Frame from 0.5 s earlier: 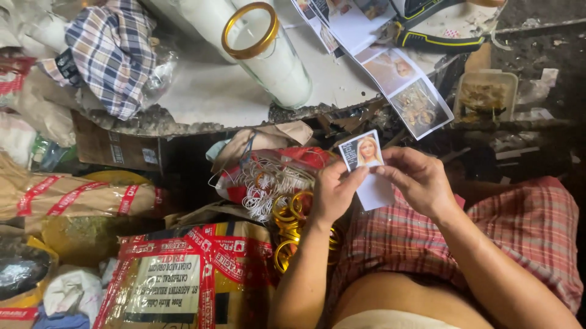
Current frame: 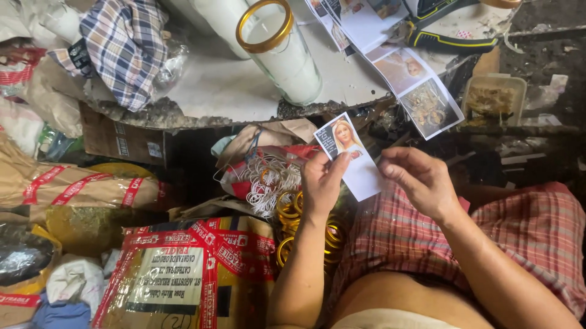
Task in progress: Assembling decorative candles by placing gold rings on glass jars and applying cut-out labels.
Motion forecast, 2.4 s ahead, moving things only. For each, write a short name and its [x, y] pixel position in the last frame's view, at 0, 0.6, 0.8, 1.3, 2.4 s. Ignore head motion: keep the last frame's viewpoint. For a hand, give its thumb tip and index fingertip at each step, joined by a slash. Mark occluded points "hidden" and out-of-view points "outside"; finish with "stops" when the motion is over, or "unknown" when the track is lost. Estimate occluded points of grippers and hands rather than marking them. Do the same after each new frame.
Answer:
cut-out Virgin Mary picture label: [349, 157] [329, 101] [306, 84] [304, 74] [325, 79]
left hand: [352, 155]/[356, 157] [286, 103]/[238, 77] [287, 76]/[219, 32] [293, 56]/[235, 23] [291, 121]/[281, 112]
right hand: [381, 168]/[381, 154] [329, 93]/[335, 81] [306, 75]/[312, 58] [307, 77]/[314, 56] [347, 115]/[363, 101]

